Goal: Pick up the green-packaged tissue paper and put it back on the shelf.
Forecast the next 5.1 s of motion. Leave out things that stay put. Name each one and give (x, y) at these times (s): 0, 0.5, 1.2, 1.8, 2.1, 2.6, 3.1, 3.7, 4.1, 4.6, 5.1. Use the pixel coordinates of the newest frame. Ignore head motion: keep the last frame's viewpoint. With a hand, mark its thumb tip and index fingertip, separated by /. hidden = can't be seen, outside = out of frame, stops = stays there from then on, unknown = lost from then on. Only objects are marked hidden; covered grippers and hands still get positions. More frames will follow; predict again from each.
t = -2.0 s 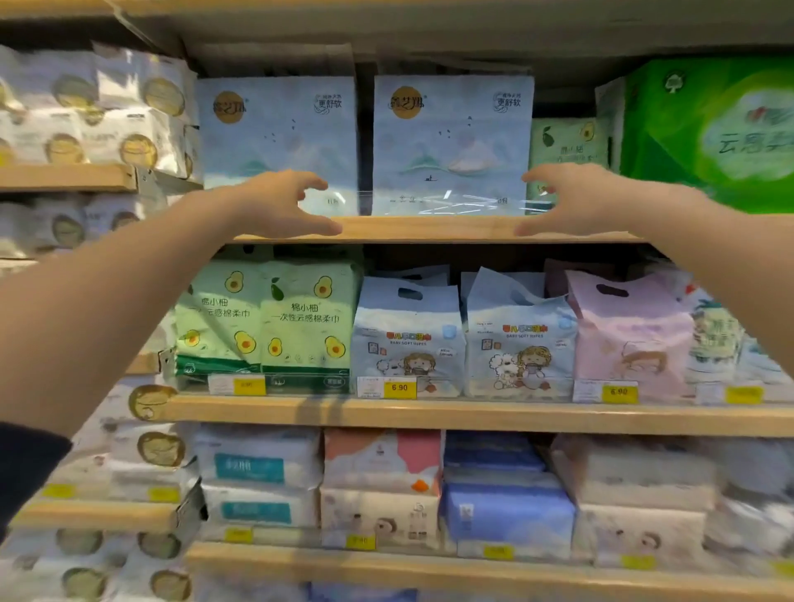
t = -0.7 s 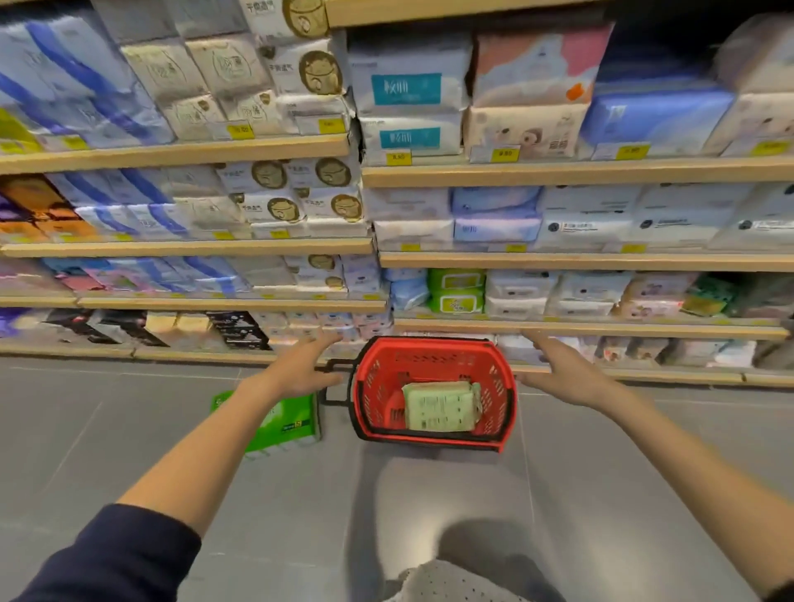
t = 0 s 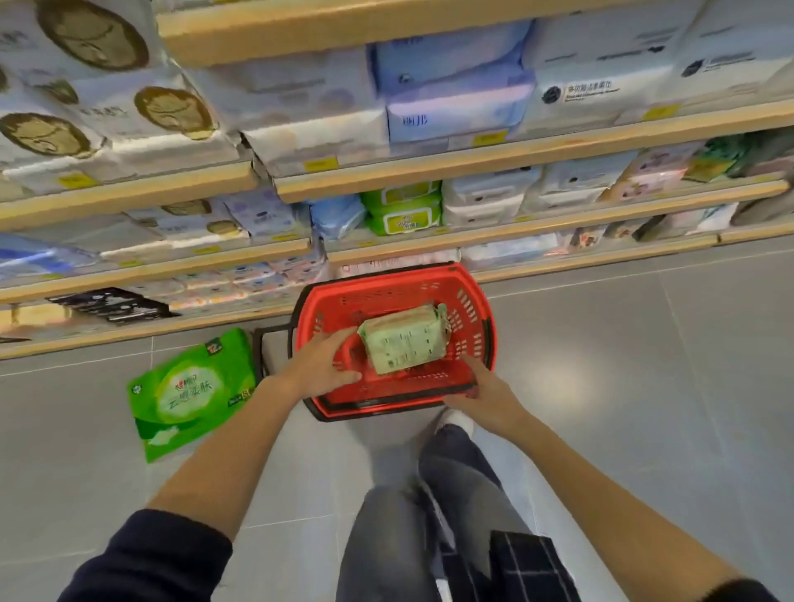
light green avocado-print tissue pack: (404, 339) (404, 339) (409, 337) (421, 350) (420, 351) (407, 332) (440, 296) hidden hidden hidden hidden
left hand: (361, 375)/(354, 326) (370, 351)/(370, 319) (384, 353)/(391, 315) (396, 370)/(404, 344) (408, 375)/(408, 348) (391, 316)/(383, 290) (408, 303)/(391, 232) unknown
right hand: (447, 397)/(450, 356) (393, 347)/(409, 325) (395, 336)/(419, 317) (406, 332)/(444, 339) (412, 337)/(445, 339) (414, 329)/(441, 306) (470, 310)/(480, 268) unknown

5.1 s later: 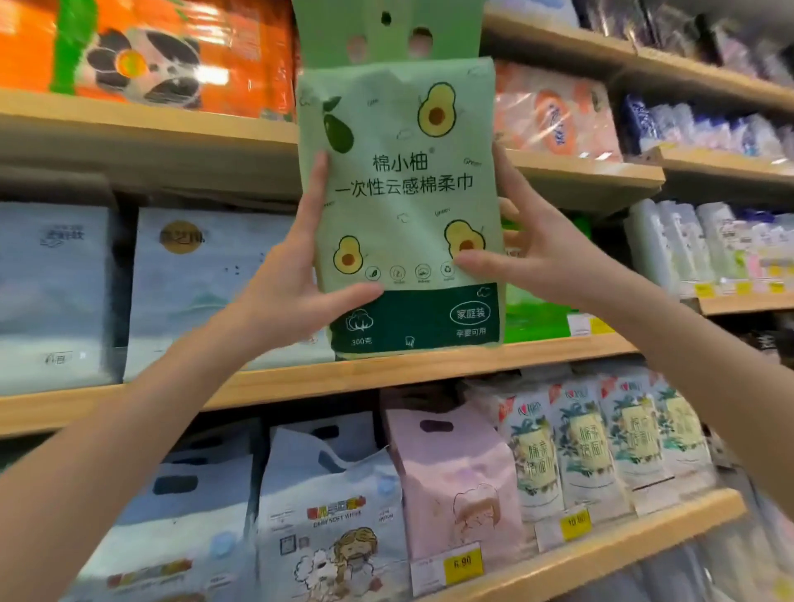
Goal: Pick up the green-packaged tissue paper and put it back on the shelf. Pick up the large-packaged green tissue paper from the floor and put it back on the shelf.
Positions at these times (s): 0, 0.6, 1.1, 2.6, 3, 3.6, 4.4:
light green avocado-print tissue pack: (403, 192) (411, 213) (408, 262) (394, 284) (398, 281) (398, 281) hidden
left hand: (380, 285)/(329, 151) (393, 268)/(366, 173) (387, 306)/(369, 217) (376, 319)/(360, 248) (365, 320)/(356, 273) (247, 389)/(240, 337) unknown
right hand: (453, 254)/(484, 127) (434, 257)/(465, 174) (429, 289)/(453, 212) (421, 309)/(429, 243) (424, 309)/(427, 265) (376, 370)/(368, 325) unknown

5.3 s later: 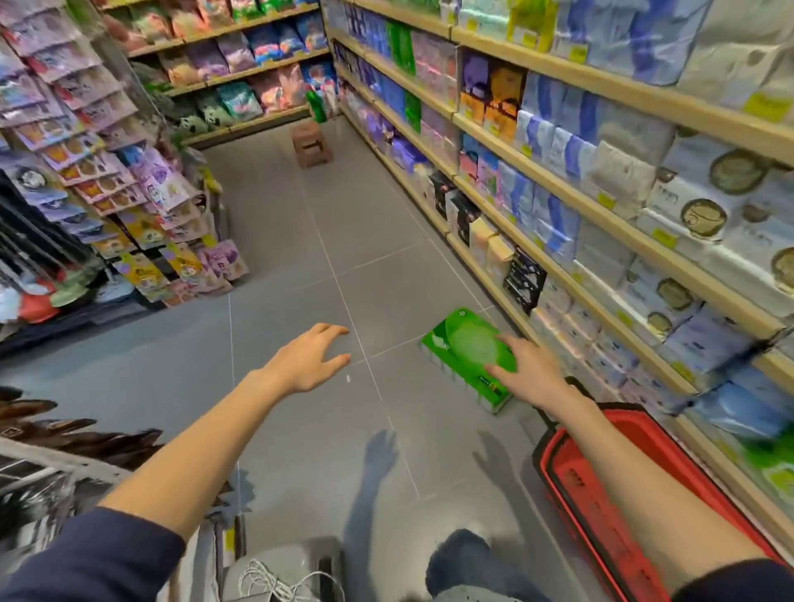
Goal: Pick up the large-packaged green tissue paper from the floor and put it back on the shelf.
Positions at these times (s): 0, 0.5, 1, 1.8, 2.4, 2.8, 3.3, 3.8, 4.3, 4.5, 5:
large bright green tissue pack: (474, 355) (474, 355) (474, 355) (474, 355) (476, 354) (478, 349) (483, 302) (505, 206) (657, 11) outside hidden
left hand: (349, 354)/(346, 329) (405, 300)/(404, 288) (421, 263)/(428, 256) (433, 326)/(440, 313) (445, 341)/(454, 322) (449, 336)/(457, 317) (447, 290)/(464, 264) (449, 200)/(477, 155) (530, 62)/outside (636, 37)/outside unknown
right hand: (483, 364)/(493, 332) (527, 332)/(538, 316) (490, 320)/(513, 320) (487, 358)/(508, 353) (483, 371)/(512, 365) (489, 376)/(514, 357) (495, 336)/(525, 314) (508, 262)/(558, 223) (641, 179)/outside unknown

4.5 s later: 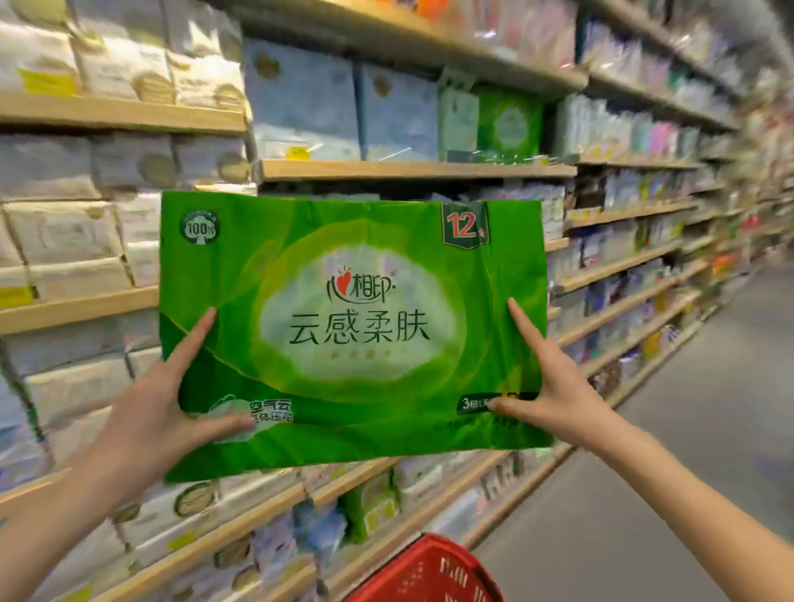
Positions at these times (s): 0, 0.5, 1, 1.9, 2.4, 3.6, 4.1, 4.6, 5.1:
large bright green tissue pack: (357, 331) (610, 217) (628, 174) (658, 136) (622, 127) (552, 121) stops
left hand: (268, 429)/(216, 299) (534, 284)/(524, 188) (565, 221)/(562, 157) (617, 174)/(627, 128) (585, 160)/(602, 118) (529, 148)/(536, 109) (531, 148)/(543, 116) (542, 134)/(527, 113) (554, 118)/(559, 88)
right hand: (486, 400)/(512, 295) (706, 286)/(772, 190) (695, 221)/(747, 150) (690, 174)/(729, 128) (634, 165)/(671, 128) (561, 149)/(585, 116) (566, 149)/(582, 122) (578, 115)/(597, 87) (569, 116)/(585, 87)

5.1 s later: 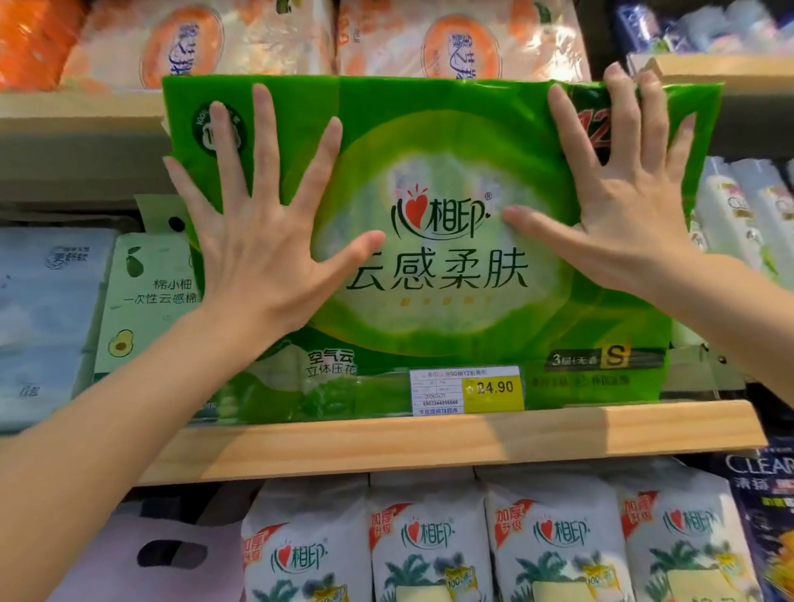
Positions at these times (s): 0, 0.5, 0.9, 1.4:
large bright green tissue pack: (437, 252) (435, 256) (432, 286) (431, 281)
left hand: (382, 227)/(332, 112) (389, 227)/(343, 122) (376, 251)/(347, 180) (374, 250)/(345, 186)
right hand: (505, 206)/(553, 86) (496, 206)/(545, 91) (476, 256)/(494, 184) (477, 252)/(495, 187)

